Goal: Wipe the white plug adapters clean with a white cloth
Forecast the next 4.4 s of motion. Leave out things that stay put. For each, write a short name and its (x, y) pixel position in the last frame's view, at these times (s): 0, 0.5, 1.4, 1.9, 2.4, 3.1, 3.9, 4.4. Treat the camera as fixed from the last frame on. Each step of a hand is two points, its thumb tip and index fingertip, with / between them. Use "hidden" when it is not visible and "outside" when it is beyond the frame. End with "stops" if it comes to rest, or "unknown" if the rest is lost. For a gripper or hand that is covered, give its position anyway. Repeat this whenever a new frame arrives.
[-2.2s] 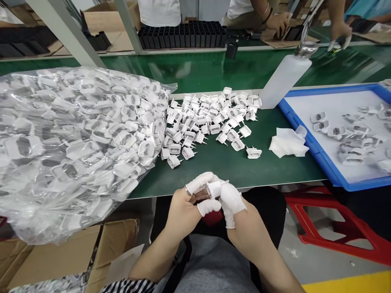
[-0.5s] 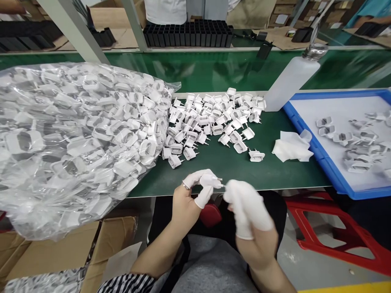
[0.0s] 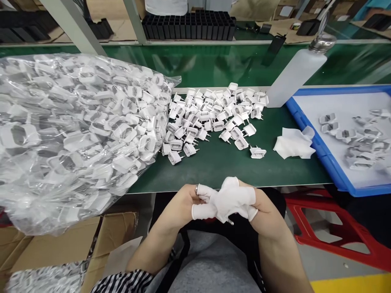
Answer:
white wiping cloth: (229, 199) (245, 215) (372, 168) (288, 142) (297, 167) (241, 201) (248, 203) (238, 206)
white plug adapter: (215, 203) (223, 205) hidden hidden (343, 94) stops
white plug adapter: (258, 152) (258, 152) (258, 152) (258, 152) (260, 166) (227, 184) (225, 184) (228, 189)
left hand: (222, 212)/(225, 207) (219, 205)/(222, 193) unknown
right hand: (226, 196)/(218, 215) (235, 211)/(230, 194) (348, 154)/(341, 153) (274, 144)/(269, 142) (281, 159)/(274, 156) (243, 203)/(224, 195) (242, 207)/(234, 191) (229, 205)/(221, 217)

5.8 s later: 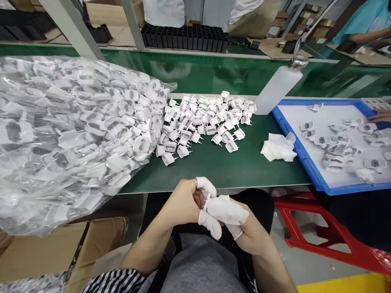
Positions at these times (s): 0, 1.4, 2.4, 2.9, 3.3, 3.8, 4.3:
white wiping cloth: (225, 209) (248, 200) (242, 204) (239, 205) (240, 203) (247, 183) (364, 127)
white plug adapter: (210, 204) (229, 199) (219, 196) (218, 192) (219, 190) (230, 182) hidden
left hand: (226, 235)/(214, 202) (230, 213)/(234, 186) (214, 188)/(217, 200) (215, 190)/(222, 188) (216, 197)/(215, 188) (232, 187)/(231, 171) (170, 164)/(164, 149)
right hand: (222, 217)/(204, 213) (239, 198)/(236, 196) (233, 202)/(232, 202) (228, 209)/(231, 191) (231, 205)/(229, 187) (242, 191)/(243, 180) (350, 116)/(349, 123)

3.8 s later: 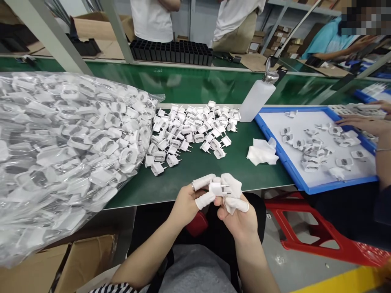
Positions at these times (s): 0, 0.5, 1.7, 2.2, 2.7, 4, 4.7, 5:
white wiping cloth: (232, 189) (326, 133) (213, 211) (220, 202) (230, 214) (232, 222) (222, 213) (223, 203)
white plug adapter: (157, 168) (157, 168) (203, 192) (212, 203) (221, 229) (210, 207) (206, 196) (207, 202)
left hand: (218, 194)/(218, 178) (159, 174)/(153, 160) (202, 203)/(200, 180) (209, 217)/(208, 185) (214, 243)/(225, 208) (205, 218)/(201, 191) (209, 214)/(202, 185) (212, 218)/(208, 187)
right hand: (228, 197)/(228, 186) (315, 124)/(315, 129) (210, 210)/(206, 198) (214, 210)/(212, 198) (222, 211)/(205, 196) (220, 219)/(216, 202) (221, 217)/(214, 196) (220, 210)/(208, 192)

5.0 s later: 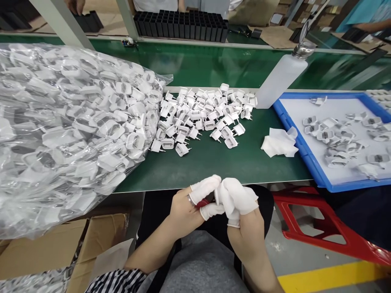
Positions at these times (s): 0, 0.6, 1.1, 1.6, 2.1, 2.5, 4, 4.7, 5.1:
white wiping cloth: (237, 196) (234, 192) (235, 193) (245, 210) (246, 211) (250, 200) (277, 164) (289, 176) (272, 181)
white plug adapter: (219, 194) (227, 195) (217, 189) (224, 201) (223, 195) (225, 193) hidden hidden hidden
left hand: (224, 210)/(222, 178) (222, 207)/(227, 192) (220, 205)/(219, 177) (224, 216)/(224, 184) (223, 213)/(219, 181) (222, 204)/(222, 183) (266, 165)/(265, 160) (227, 144)/(221, 140) (235, 151)/(235, 145)
right hand: (232, 203)/(221, 183) (233, 201)/(229, 199) (232, 196)/(227, 183) (234, 207)/(230, 199) (233, 208)/(234, 196) (237, 211)/(234, 193) (260, 170)/(260, 152) (294, 168)/(275, 162) (303, 173)/(284, 167)

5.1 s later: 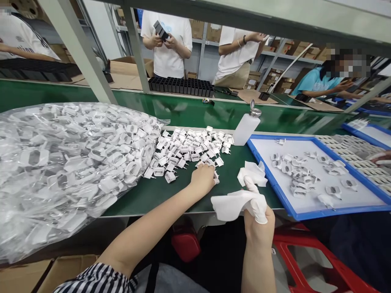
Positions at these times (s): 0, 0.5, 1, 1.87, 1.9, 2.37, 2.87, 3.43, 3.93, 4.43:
white wiping cloth: (235, 204) (218, 206) (212, 217) (225, 216) (225, 217) (230, 222) (232, 222) (234, 223) (240, 230) (228, 254)
white plug adapter: (214, 177) (208, 197) (204, 205) (217, 222) (217, 224) (223, 234) (223, 243) (219, 239) (214, 230) (213, 232)
left hand: (214, 180)/(214, 174) (211, 205)/(208, 186) (206, 219)/(204, 196) (215, 234)/(220, 208) (216, 236)/(221, 209) (224, 251)/(227, 218) (220, 257)/(231, 225) (215, 258)/(227, 220) (209, 246)/(217, 213) (209, 248)/(220, 216)
right hand: (253, 197)/(244, 192) (218, 206)/(207, 195) (210, 220)/(199, 205) (209, 223)/(206, 210) (210, 223)/(208, 210) (219, 222)/(221, 218) unknown

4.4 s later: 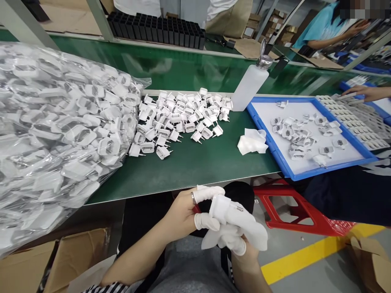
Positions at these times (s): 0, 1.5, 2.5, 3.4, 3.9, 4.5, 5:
white wiping cloth: (239, 228) (221, 215) (231, 209) (253, 190) (228, 190) (234, 202) (229, 210)
white plug adapter: (221, 208) (209, 204) (214, 210) (223, 187) (214, 183) (214, 182) (207, 175)
left hand: (221, 229)/(229, 192) (215, 214)/(210, 189) (214, 200)/(219, 215) (217, 176)/(229, 194) (215, 177)/(223, 181) (204, 170)/(216, 176) (204, 175)/(208, 175)
right hand: (223, 220)/(218, 212) (217, 206)/(219, 219) (226, 220)/(222, 216) (235, 193)/(232, 192) (229, 196)/(212, 185) (227, 201)/(224, 197) (222, 210)/(217, 200)

